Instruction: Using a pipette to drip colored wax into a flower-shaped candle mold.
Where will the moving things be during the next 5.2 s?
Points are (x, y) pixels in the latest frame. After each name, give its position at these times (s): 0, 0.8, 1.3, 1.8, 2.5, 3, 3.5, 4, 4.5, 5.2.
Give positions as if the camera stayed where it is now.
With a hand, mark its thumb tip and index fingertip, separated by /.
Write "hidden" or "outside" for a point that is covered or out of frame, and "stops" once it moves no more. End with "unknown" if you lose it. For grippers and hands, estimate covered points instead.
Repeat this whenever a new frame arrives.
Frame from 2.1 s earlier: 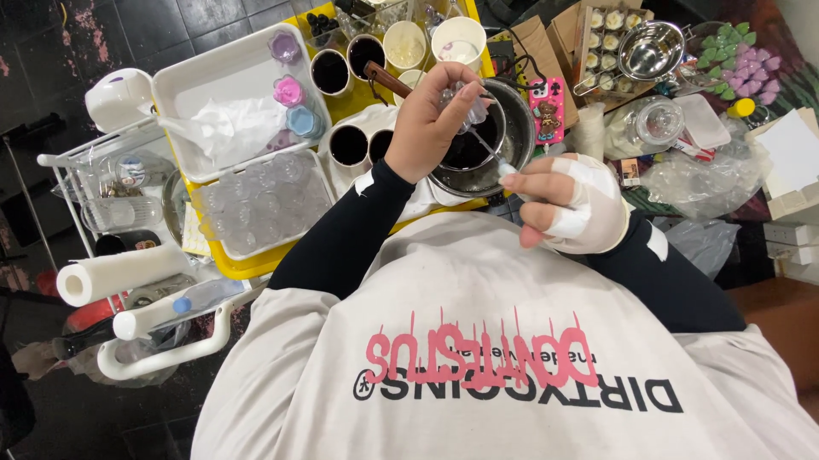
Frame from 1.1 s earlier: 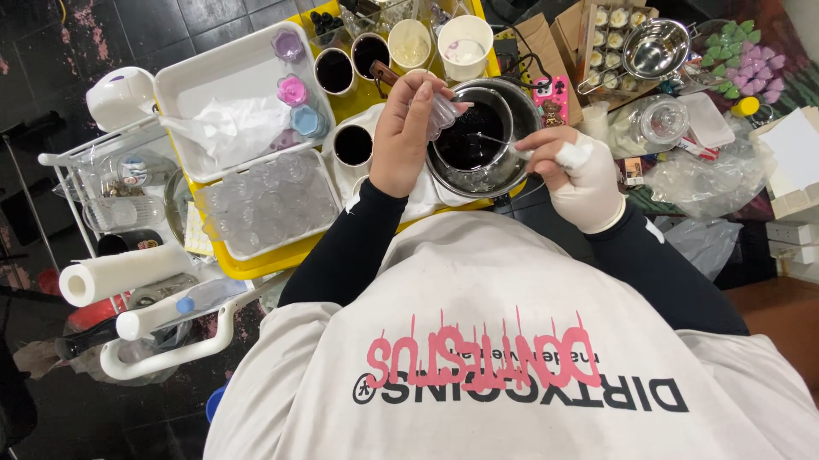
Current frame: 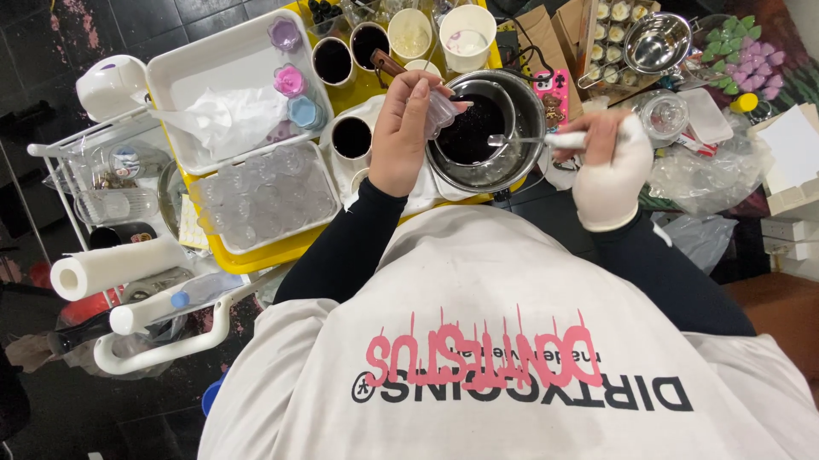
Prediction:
clear plastic flower-shaped mold: (438, 112) (436, 104) (457, 112) (459, 108) (463, 106) (461, 104) (462, 105) (470, 105) (456, 99) (457, 112)
small metal spoon with white handle: (553, 139) (583, 116) (500, 152) (510, 145) (519, 169) (511, 161) (512, 172) (534, 160) (566, 160) (494, 158)
left hand: (419, 87)/(436, 83) (412, 76)/(433, 73) (433, 77)/(460, 80) (436, 73)/(462, 83) (434, 70)/(460, 81) (433, 68)/(459, 79) (435, 69)/(461, 78) (453, 82)/(464, 82) (420, 61)/(456, 62) (439, 75)/(460, 83)
right hand: (602, 120)/(584, 137) (693, 101)/(653, 113) (509, 222)/(519, 194) (523, 209)/(538, 181) (537, 252)/(550, 213) (526, 232)/(539, 199) (520, 241)/(538, 210) (573, 180)/(568, 179) (637, 190)/(611, 178) (498, 234)/(517, 202)

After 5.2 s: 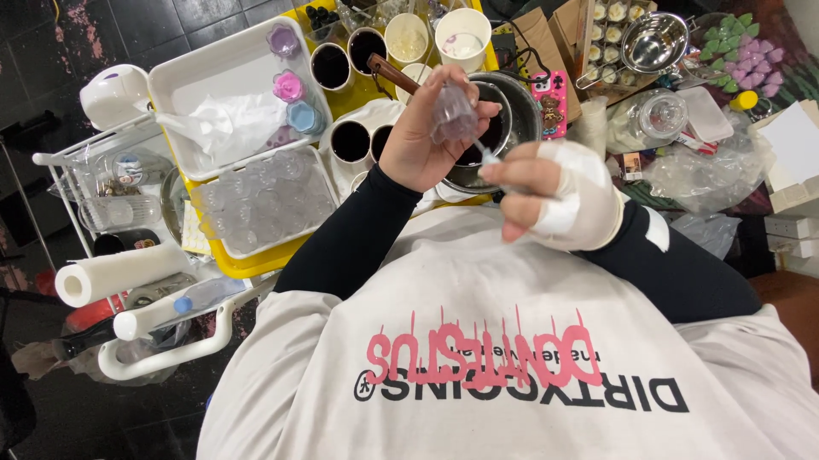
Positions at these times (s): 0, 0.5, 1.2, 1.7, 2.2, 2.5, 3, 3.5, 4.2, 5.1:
small metal spoon with white handle: (490, 158) (497, 181) (503, 176) (512, 175) (514, 180) (501, 179) (513, 180) (509, 156) (502, 179) (483, 163)
left hand: (434, 77)/(456, 84) (439, 74)/(464, 86) (424, 69)/(455, 90) (423, 73)/(454, 92) (417, 75)/(450, 93) stops
right hand: (495, 234)/(514, 202) (496, 250)/(517, 222) (515, 246)/(529, 211) (530, 255)/(543, 215) (536, 258)/(545, 216) (512, 247)/(529, 214) (542, 247)/(546, 214) (536, 236)/(542, 198) (517, 259)/(539, 222) (497, 243)/(512, 204)

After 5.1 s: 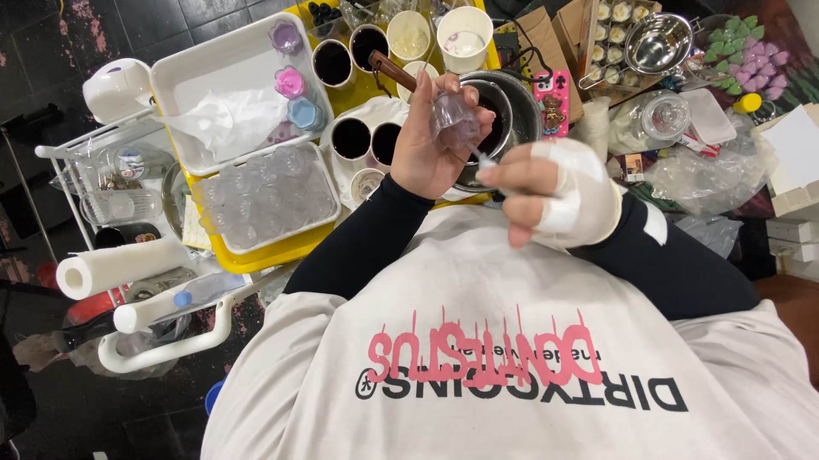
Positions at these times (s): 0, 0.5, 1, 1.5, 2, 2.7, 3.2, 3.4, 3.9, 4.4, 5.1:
clear plastic flower-shaped mold: (454, 119) (454, 122) (455, 123) (457, 119) (472, 113) (477, 118) (477, 116) (475, 113) (474, 117) (474, 121) (474, 131)
small metal spoon with white handle: (486, 164) (495, 188) (510, 184) (520, 177) (497, 161) (513, 173) (519, 161) (502, 168) (504, 184) (502, 159) (505, 170)
left hand: (417, 73)/(451, 94) (417, 75)/(452, 97) (424, 76)/(456, 99) (432, 83)/(459, 89) (449, 83)/(476, 75) (457, 92)/(482, 82) (458, 89)/(480, 78) (457, 86)/(479, 75) (459, 86)/(478, 76) (464, 81)/(487, 83) (472, 94)/(484, 94)
right hand: (499, 244)/(515, 205) (504, 264)/(528, 227) (533, 265)/(544, 221) (538, 261)/(551, 217) (499, 237)/(516, 203) (517, 258)/(537, 217) (521, 248)/(545, 207) (506, 244)/(522, 206) (507, 254)/(530, 224) (504, 238)/(522, 201) (510, 245)/(529, 207)

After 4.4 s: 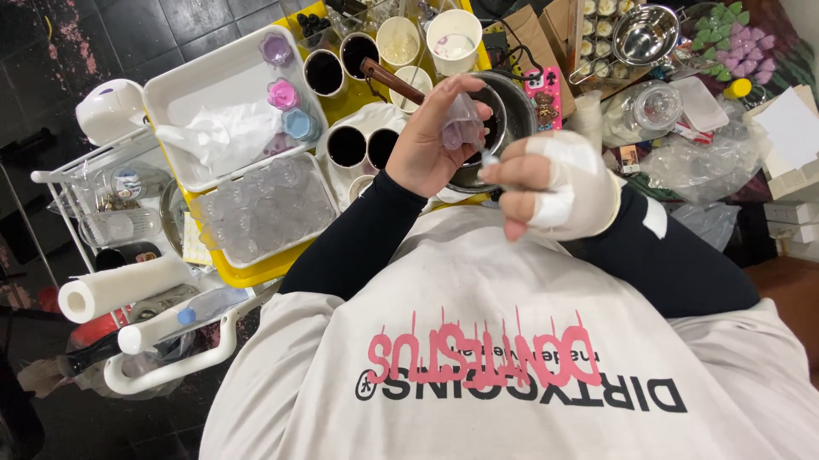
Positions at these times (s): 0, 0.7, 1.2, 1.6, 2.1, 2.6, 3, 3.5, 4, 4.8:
small metal spoon with white handle: (489, 160) (492, 170) (503, 161) (504, 157) (496, 164) (503, 172) (493, 163) (488, 169) (492, 182) (511, 156)
left hand: (449, 84)/(472, 85) (458, 96)/(469, 96) (460, 96)/(471, 94) (453, 96)/(467, 94) (446, 90)/(457, 87) (453, 95)/(461, 90) (454, 92)/(469, 95) (460, 89)/(478, 100) (464, 88)/(480, 100) (449, 90)/(473, 86)
right hand: (495, 237)/(511, 200) (501, 245)/(518, 206) (511, 245)/(530, 205) (523, 228)/(533, 194) (517, 236)/(522, 199) (527, 247)/(533, 206) (503, 247)/(520, 208) (494, 250)/(503, 218) (497, 256)/(508, 226) (522, 239)/(538, 197)

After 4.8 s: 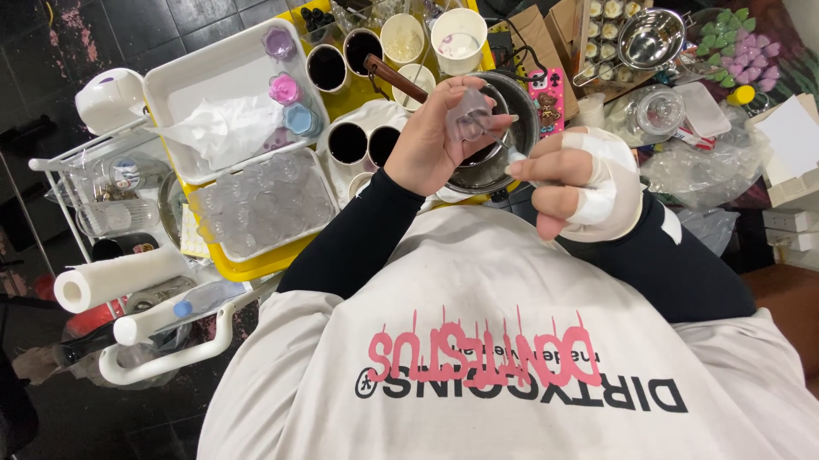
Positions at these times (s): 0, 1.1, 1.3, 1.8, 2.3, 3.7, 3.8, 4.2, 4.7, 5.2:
clear plastic flower-shaped mold: (470, 116) (468, 120) (470, 115) (458, 112) (457, 113) (457, 115) (459, 114) (455, 110) (470, 94) (468, 94)
small metal spoon with white handle: (516, 157) (506, 183) (504, 163) (509, 151) (502, 155) (515, 175) (512, 155) (526, 172) (505, 173) (532, 194)
left hand: (454, 89)/(478, 85) (453, 88)/(470, 87) (455, 88)/(470, 87) (429, 66)/(456, 82) (428, 70)/(454, 90) (425, 70)/(455, 91) (425, 70)/(455, 90) (418, 65)/(453, 82) (409, 59)/(463, 51) (392, 63)/(454, 37)
right hand: (525, 242)/(542, 199) (513, 258)/(535, 220) (512, 247)/(531, 209) (516, 229)/(530, 191) (516, 227)/(529, 195) (540, 254)/(546, 212) (532, 232)/(543, 194) (552, 255)/(556, 212) (537, 256)/(543, 212) (562, 273)/(570, 229)

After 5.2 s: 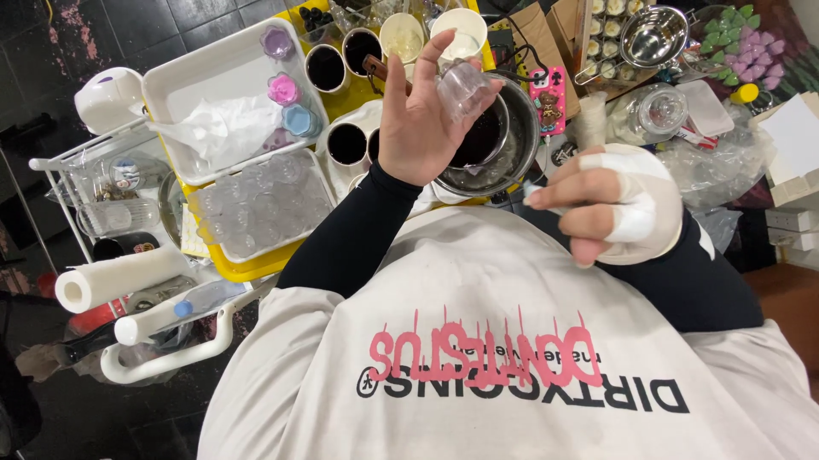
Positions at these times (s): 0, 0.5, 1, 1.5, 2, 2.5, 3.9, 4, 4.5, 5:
clear plastic flower-shaped mold: (466, 89) (466, 91) (464, 86) (459, 88) (408, 134) (414, 170) (303, 99) hidden hidden hidden
small metal spoon with white handle: (531, 192) (506, 186) (519, 181) (512, 187) (498, 156) (528, 137) (595, 144) (608, 139) (612, 148) (602, 170)
left hand: (389, 58)/(452, 31) (392, 61)/(453, 35) (393, 62)/(448, 34) (388, 61)/(443, 30) (371, 126)/(405, 92) (384, 176)/(408, 150) (369, 105)/(345, 71) (370, 105)/(348, 74) (380, 84)/(365, 61) (414, 76)/(400, 52)
right hand: (561, 271)/(569, 227) (526, 262)/(540, 223) (533, 255)/(547, 213) (529, 259)/(544, 223) (506, 169)/(506, 165) (535, 140)/(533, 137) (608, 137)/(604, 149) (619, 131)/(614, 144) (620, 142)/(620, 149) (609, 176)/(609, 173)

